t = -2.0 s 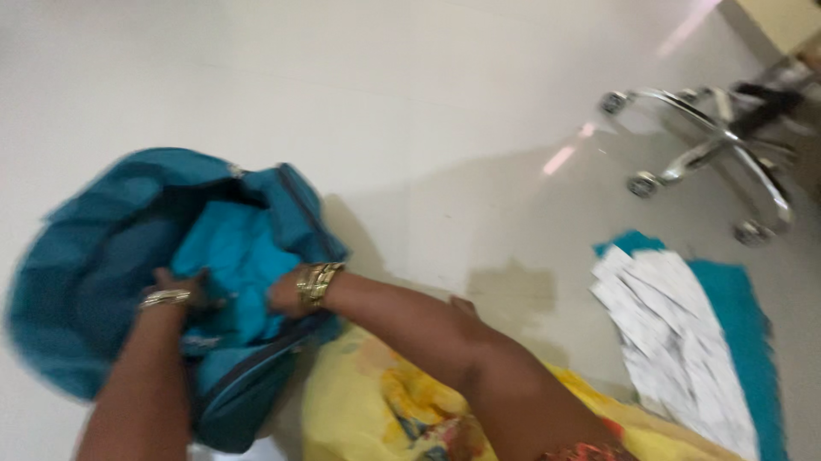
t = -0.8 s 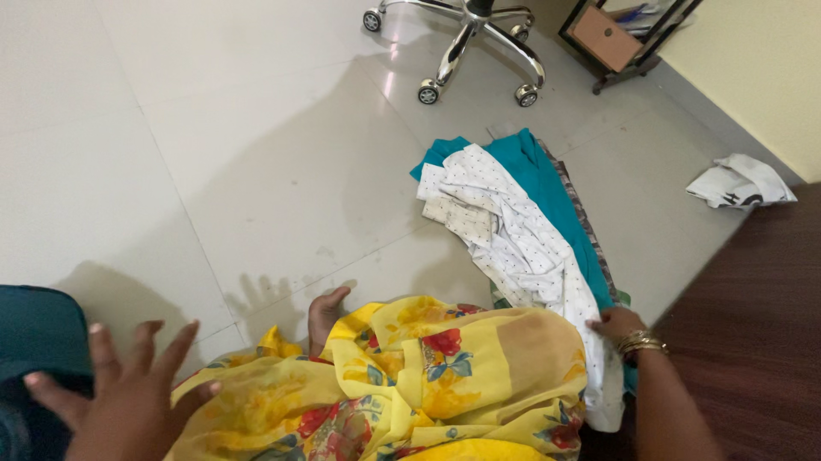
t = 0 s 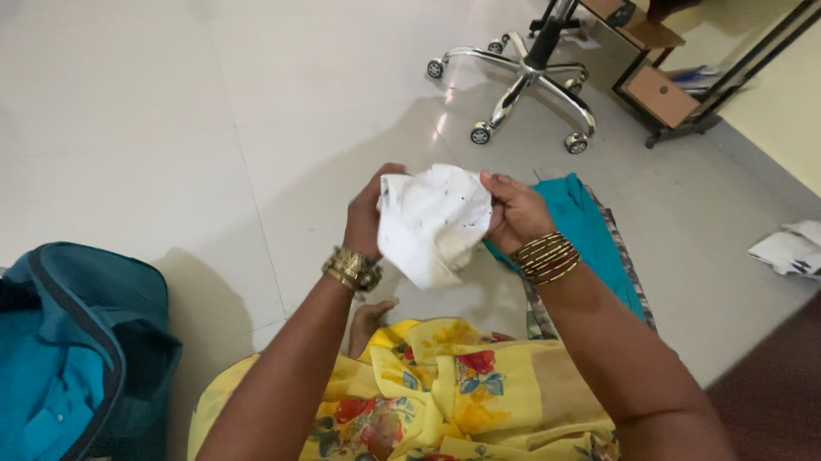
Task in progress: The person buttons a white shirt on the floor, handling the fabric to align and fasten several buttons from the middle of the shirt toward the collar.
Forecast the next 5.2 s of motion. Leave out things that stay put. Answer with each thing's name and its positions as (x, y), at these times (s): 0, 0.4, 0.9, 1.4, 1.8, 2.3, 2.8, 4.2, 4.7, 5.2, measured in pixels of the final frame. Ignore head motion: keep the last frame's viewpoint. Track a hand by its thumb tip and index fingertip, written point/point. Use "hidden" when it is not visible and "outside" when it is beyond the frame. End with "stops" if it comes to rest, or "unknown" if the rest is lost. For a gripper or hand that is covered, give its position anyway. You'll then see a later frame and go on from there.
white dotted long-sleeved shirt: (434, 224) (428, 173) (405, 161) (391, 185) (379, 230) (377, 226) (378, 230) (370, 244) stops
left hand: (416, 204)/(395, 161) (395, 62)/(388, 49) outside/(308, 13) (278, 37)/outside (366, 288)/(366, 268) (363, 293)/(358, 277) (375, 294)/(376, 275) (359, 300)/(349, 271) (356, 299)/(348, 276) (266, 377)/(257, 371)
right hand: (491, 171)/(476, 176) (438, 200)/(467, 145) (569, 60)/(570, 66) (456, 68)/(474, 26) (412, 279)/(413, 265) (415, 280)/(423, 270) (419, 312)/(406, 298) (403, 319)/(403, 276) (410, 311)/(415, 266) (413, 290)/(415, 265)

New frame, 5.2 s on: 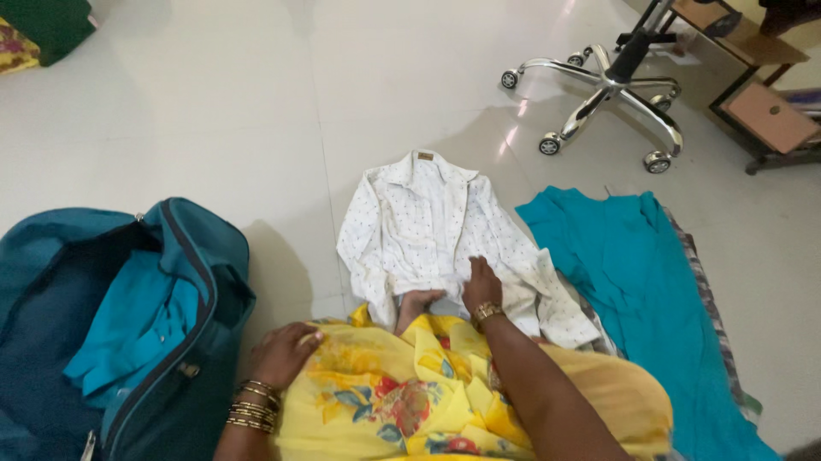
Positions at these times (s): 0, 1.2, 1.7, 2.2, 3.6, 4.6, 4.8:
white dotted long-sleeved shirt: (430, 233) (433, 243) (423, 236) (416, 232) (410, 257) (413, 263) (411, 269)
left hand: (325, 337)/(317, 331) (328, 351)/(313, 348) (389, 306)/(385, 295) (393, 294)/(393, 284) (403, 273)/(398, 275) (395, 256)/(391, 255) (380, 278)/(376, 276)
right hand: (464, 284)/(470, 260) (395, 357)/(399, 342) (435, 322)/(435, 317) (435, 277)/(437, 263) (431, 270)/(436, 271) (433, 255)/(439, 255) (433, 254)/(440, 255)

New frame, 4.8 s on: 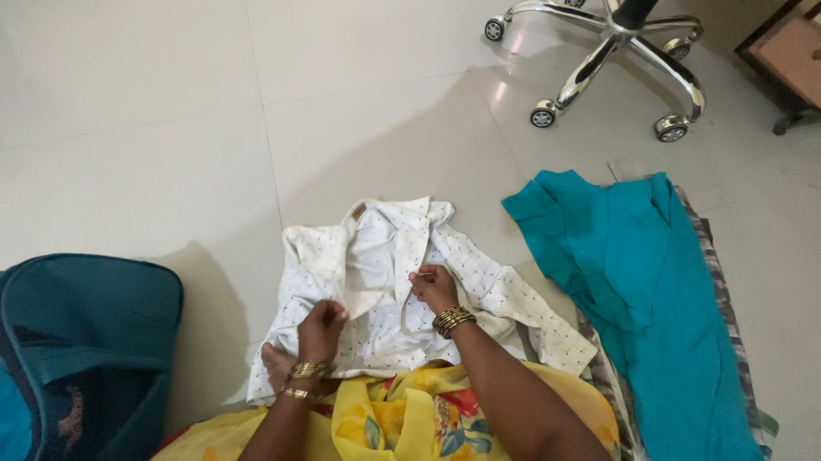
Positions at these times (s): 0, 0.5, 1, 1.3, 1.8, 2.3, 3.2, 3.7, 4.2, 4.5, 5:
white dotted long-sleeved shirt: (385, 292) (379, 294) (374, 305) (361, 307) stops
right hand: (410, 274)/(420, 271) (415, 268)/(420, 266) (391, 277)/(391, 274) (364, 308)/(363, 301) (368, 309)/(364, 303) (362, 314)/(360, 308) (370, 303)/(370, 295) (360, 309)/(359, 280) (361, 310)/(361, 282) (365, 307)/(365, 283) (358, 316)/(363, 282)

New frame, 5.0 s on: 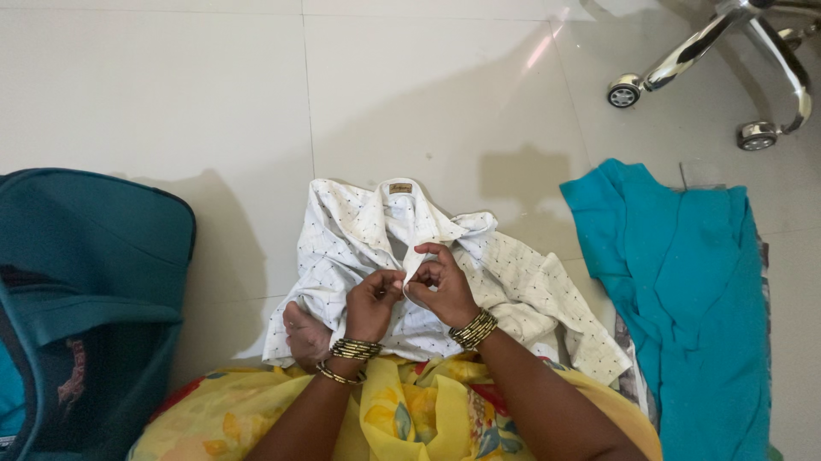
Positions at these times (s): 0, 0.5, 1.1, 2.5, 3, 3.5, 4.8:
white dotted long-sleeved shirt: (402, 277) (402, 277) (400, 277) (400, 278) (415, 287) (416, 283) (435, 217)
left hand: (400, 284)/(402, 276) (401, 285)/(399, 283) (397, 283)/(394, 284) (400, 289)/(390, 267) (401, 310)/(403, 288) (354, 248)/(328, 230) (402, 342)/(399, 307)
right hand: (407, 287)/(416, 252) (401, 292)/(409, 256) (400, 297)/(407, 257) (409, 295)/(409, 264) (449, 274)/(461, 226) (460, 275)/(460, 254) (464, 326)/(466, 283)

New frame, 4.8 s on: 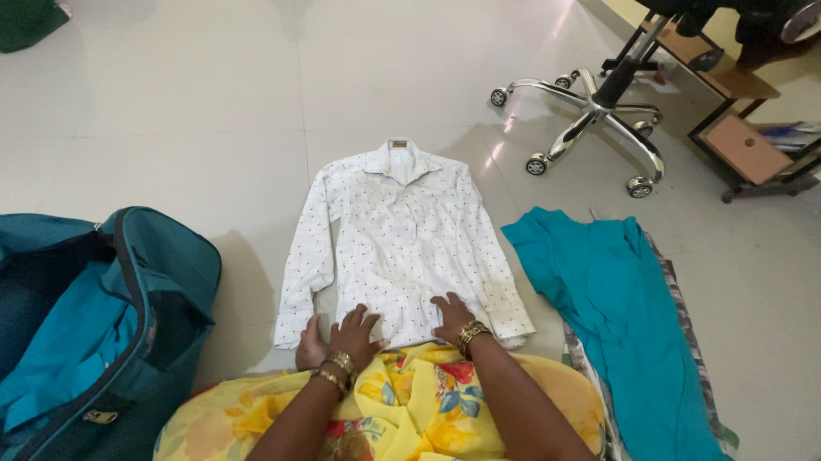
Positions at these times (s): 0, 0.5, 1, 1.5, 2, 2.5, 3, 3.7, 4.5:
white dotted long-sleeved shirt: (402, 246) (405, 249) (403, 254) (406, 257) (408, 257) (404, 255) (399, 259) (394, 260) (395, 273)
left hand: (384, 346)/(379, 318) (397, 356)/(392, 342) (389, 351)/(364, 345) (407, 359)/(389, 370) (398, 340)/(385, 334) (376, 345)/(372, 311) (393, 365)/(386, 350) (389, 339)/(387, 298) (401, 310)/(392, 307)
right hand: (434, 336)/(432, 301) (441, 353)/(429, 326) (434, 352)/(429, 328) (439, 352)/(429, 333) (445, 354)/(428, 348) (440, 362)/(426, 353) (428, 345)/(423, 338) (423, 329)/(425, 305) (420, 306)/(424, 305)

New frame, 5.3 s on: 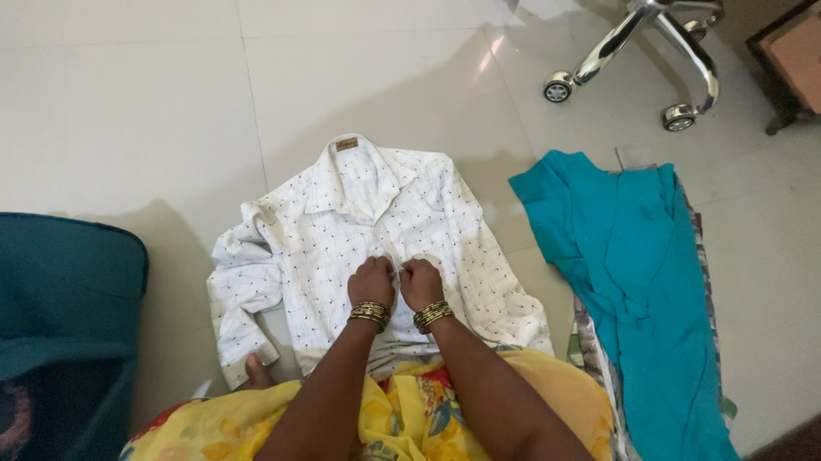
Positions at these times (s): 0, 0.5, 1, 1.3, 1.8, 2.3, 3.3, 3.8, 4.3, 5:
white dotted long-sleeved shirt: (375, 250) (370, 270) (361, 274) (358, 268) stops
left hand: (389, 273)/(387, 271) (375, 292)/(374, 292) (388, 288)/(387, 289) (385, 283)/(385, 282) (383, 281)/(383, 281) (381, 285)/(383, 277) (380, 281)/(374, 279) (381, 280)/(367, 264) (380, 283)/(368, 265) (351, 260)/(334, 246)
right hand: (403, 271)/(405, 267) (413, 278)/(415, 274) (395, 288)/(396, 283) (394, 284)/(394, 281) (400, 279)/(394, 281) (392, 288)/(393, 286) (385, 292)/(391, 286) (385, 290)/(391, 286) (388, 289)/(391, 283) (393, 302)/(393, 269)

